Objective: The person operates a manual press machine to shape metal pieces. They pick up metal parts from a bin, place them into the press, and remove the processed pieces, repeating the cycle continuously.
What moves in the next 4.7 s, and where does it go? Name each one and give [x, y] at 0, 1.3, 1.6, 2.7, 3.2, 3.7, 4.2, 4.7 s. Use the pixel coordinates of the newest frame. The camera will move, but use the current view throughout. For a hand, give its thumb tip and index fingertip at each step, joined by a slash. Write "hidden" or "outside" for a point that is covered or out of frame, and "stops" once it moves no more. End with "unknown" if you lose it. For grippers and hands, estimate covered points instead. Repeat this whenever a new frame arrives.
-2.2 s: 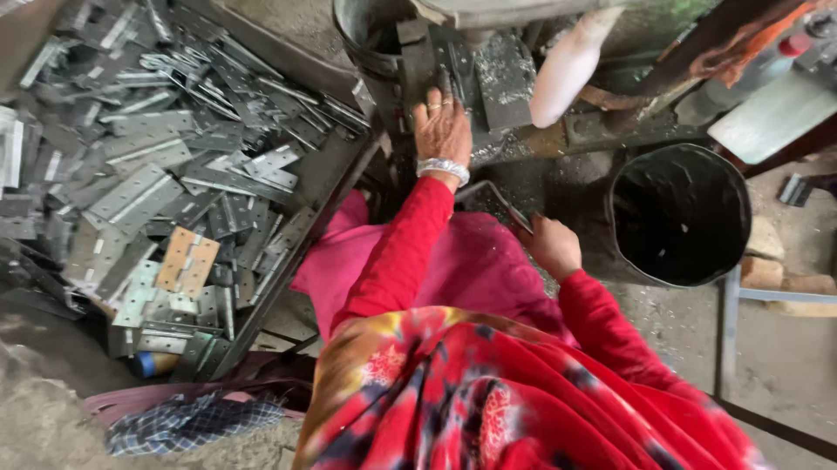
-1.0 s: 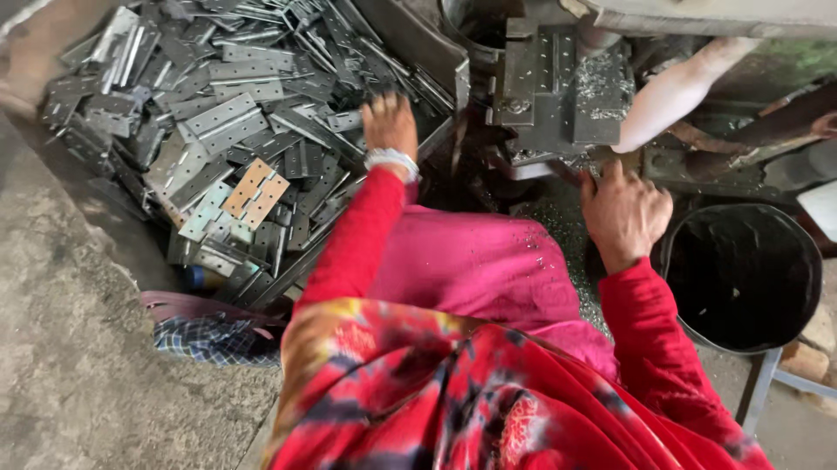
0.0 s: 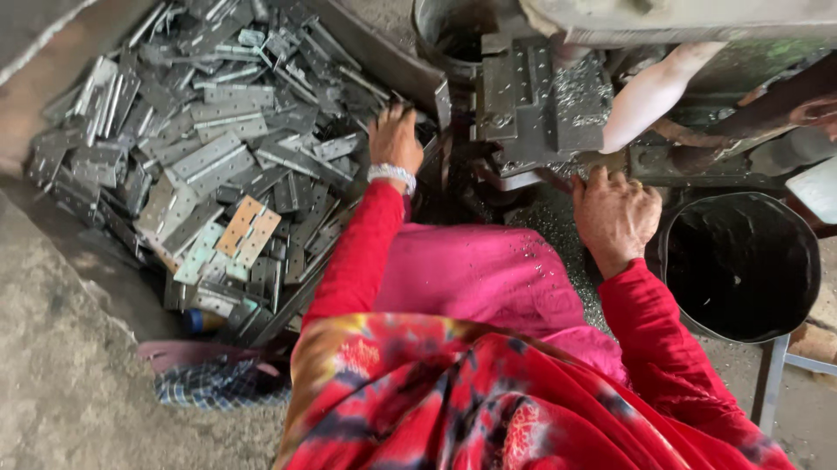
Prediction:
bent metal press lever: [562, 181] [573, 187] [599, 185] [592, 184] [573, 206] [568, 241] [564, 232] [568, 231]
steel hinge: [392, 115] [390, 105] [447, 155] [526, 140] [522, 135] [526, 120] [520, 98] [525, 88]
left hand: [410, 134]/[413, 109] [388, 113]/[386, 99] [446, 162]/[439, 157] [517, 134]/[511, 111] [549, 162]/[528, 135] [540, 143]/[526, 132] [533, 132]/[529, 114] [531, 127]/[523, 110]
right hand: [578, 176]/[601, 180] [570, 182]/[589, 173] [473, 205]/[494, 157] [579, 171]/[601, 147] [579, 214]/[597, 223] [560, 252]/[581, 261] [561, 241]/[581, 252] [562, 243]/[581, 259]

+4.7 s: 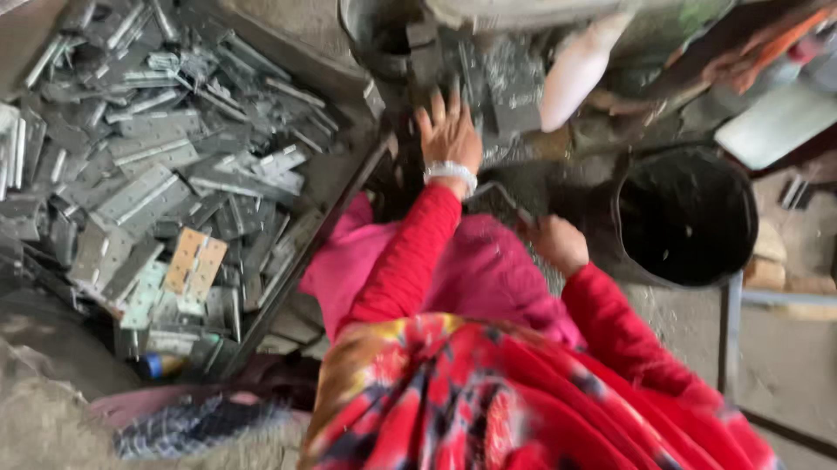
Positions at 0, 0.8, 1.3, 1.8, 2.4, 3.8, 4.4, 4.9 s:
bent metal press lever: [518, 211] [521, 194] [535, 182] [520, 180] [512, 200] [513, 200] [514, 205] [515, 186]
steel hinge: [452, 78] [472, 121] [468, 79] [469, 81] [464, 94] [463, 84] [455, 73] [461, 70]
left hand: [465, 116]/[455, 100] [484, 170]/[469, 138] [481, 124]/[482, 115] [482, 129]/[469, 118] [486, 132]/[468, 126] [469, 116]/[466, 118] [464, 108]/[458, 87] [466, 110]/[463, 91]
right hand: [514, 224]/[534, 236] [527, 181]/[548, 167] [543, 137]/[553, 140] [525, 159]/[546, 152] [522, 209]/[550, 221] [525, 202]/[547, 222] [521, 207]/[532, 218] [526, 181]/[551, 207]

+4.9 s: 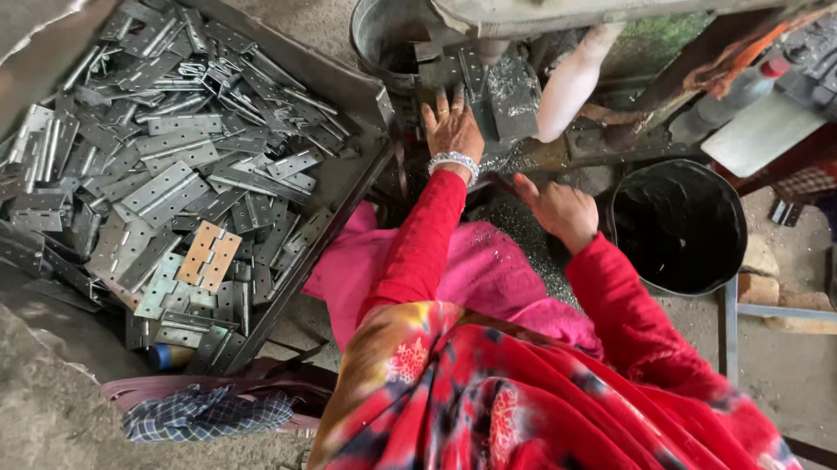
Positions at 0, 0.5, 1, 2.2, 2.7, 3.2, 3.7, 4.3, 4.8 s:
bent metal press lever: [513, 188] [503, 210] [492, 191] [498, 168] [498, 168] [498, 168] [498, 168] [498, 168] [512, 166]
steel hinge: [293, 164] [293, 164] [268, 168] [439, 211] [439, 209] [460, 156] [439, 211] [446, 205] [467, 134]
left hand: [467, 119]/[464, 102] [460, 161]/[460, 144] [311, 159]/[306, 151] [436, 210]/[433, 191] [434, 195]/[434, 181] [412, 205]/[416, 206] [449, 208]/[447, 198] [430, 204]/[434, 202] [466, 142]/[455, 117]
right hand: [524, 186]/[549, 212] [517, 207]/[541, 215] [512, 173]/[531, 175] [445, 227]/[446, 179] [447, 225]/[438, 183] [460, 187]/[482, 135] [448, 232]/[444, 193] [467, 220]/[469, 184] [513, 171]/[527, 168]

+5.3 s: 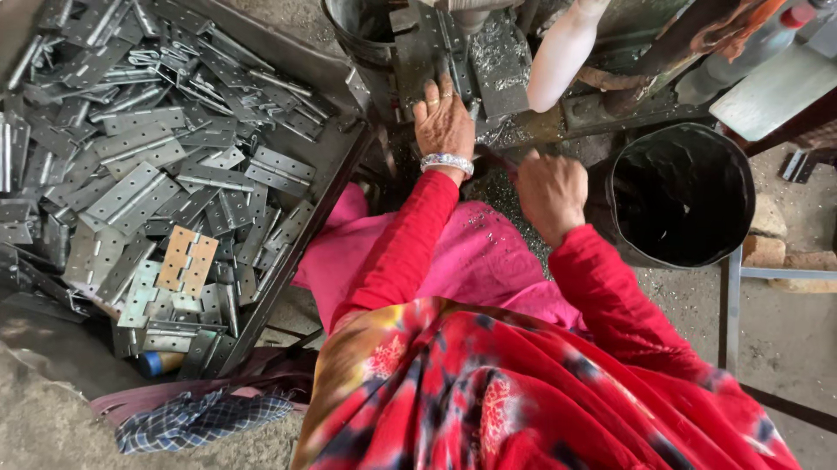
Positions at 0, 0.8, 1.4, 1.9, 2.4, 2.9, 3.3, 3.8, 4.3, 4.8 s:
bent metal press lever: [510, 167] [510, 189] [515, 182] [515, 173] [507, 189] [520, 187] [531, 195] [517, 166] [515, 193] [509, 196]
steel hinge: [451, 84] [451, 71] [454, 78] [451, 58] [444, 54] [455, 104] [462, 74] [457, 74] [452, 61] [447, 66]
left hand: [474, 106]/[452, 92] [460, 112]/[457, 102] [478, 123]/[461, 102] [486, 105]/[450, 79] [492, 95]/[448, 62] [453, 155]/[454, 115] [484, 105]/[487, 85] [467, 125]/[458, 114] [465, 106]/[452, 98] [464, 111]/[453, 104]
right hand: [525, 177]/[538, 180] [512, 202]/[535, 213] [515, 190]/[543, 199] [511, 198]/[540, 204] [515, 209]/[544, 215] [517, 167]/[536, 162] [520, 161]/[537, 161] [516, 161]/[536, 156] [515, 203]/[536, 207] [508, 200]/[538, 213]

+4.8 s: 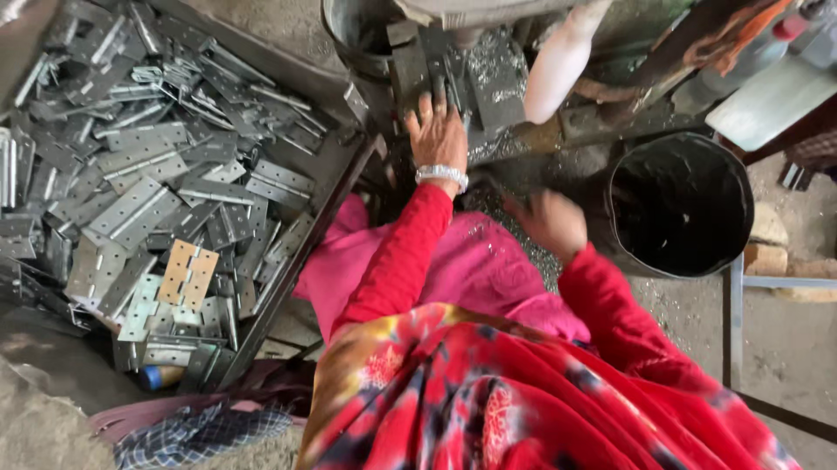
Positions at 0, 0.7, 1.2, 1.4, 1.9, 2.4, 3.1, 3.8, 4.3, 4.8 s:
bent metal press lever: [505, 200] [508, 204] [507, 194] [505, 194] [505, 200] [503, 191] [491, 172] [503, 177] [508, 203] [505, 202]
steel hinge: [281, 184] [281, 184] [281, 184] [281, 184] [281, 184] [281, 184] [263, 156] [453, 110] [438, 84] [432, 73]
left hand: [460, 115]/[448, 109] [457, 118]/[452, 104] [461, 116]/[446, 93] [464, 121]/[442, 99] [472, 100]/[444, 80] [452, 194]/[450, 182] [299, 166]/[295, 153] [475, 132]/[468, 105] [457, 123]/[452, 121] [461, 112]/[447, 92]
right hand: [506, 204]/[536, 217] [509, 214]/[530, 225] [507, 200]/[535, 212] [513, 205]/[524, 214] [513, 203]/[531, 220] [509, 198]/[532, 193] [511, 168]/[530, 176] [506, 179]/[526, 184] [510, 215]/[532, 215] [505, 214]/[526, 218]

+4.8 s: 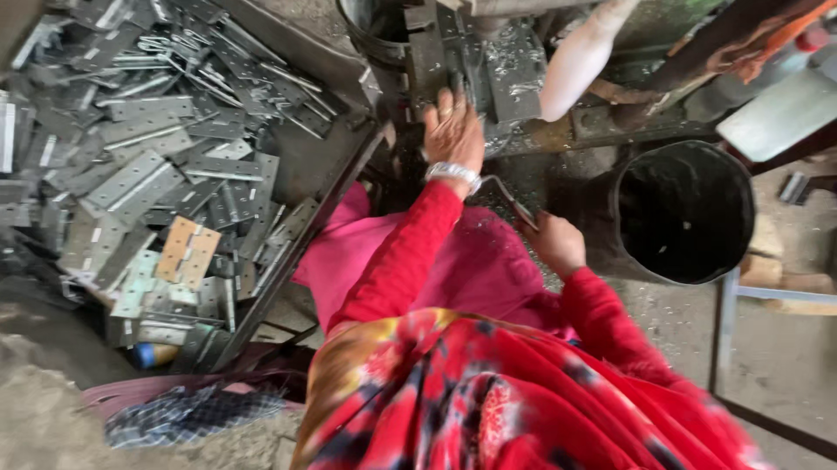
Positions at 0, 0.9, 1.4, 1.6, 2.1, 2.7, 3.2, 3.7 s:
bent metal press lever: [518, 209] [524, 218] [523, 188] [528, 183] [525, 183] [524, 211] [519, 210] [516, 196]
steel hinge: [459, 76] [460, 59] [470, 128] [475, 79] [473, 103] [470, 77] [466, 80] [459, 66]
left hand: [482, 116]/[469, 95] [474, 99]/[468, 81] [473, 169]/[474, 156] [482, 133]/[494, 115] [472, 160]/[468, 148] [490, 131]/[471, 120] [474, 116]/[468, 111] [477, 117]/[467, 97]
right hand: [517, 221]/[537, 227] [522, 221]/[543, 229] [532, 172]/[548, 169] [532, 164]/[550, 168] [536, 169]/[557, 175] [516, 224]/[540, 236] [524, 214]/[543, 232] [519, 201]/[542, 216]

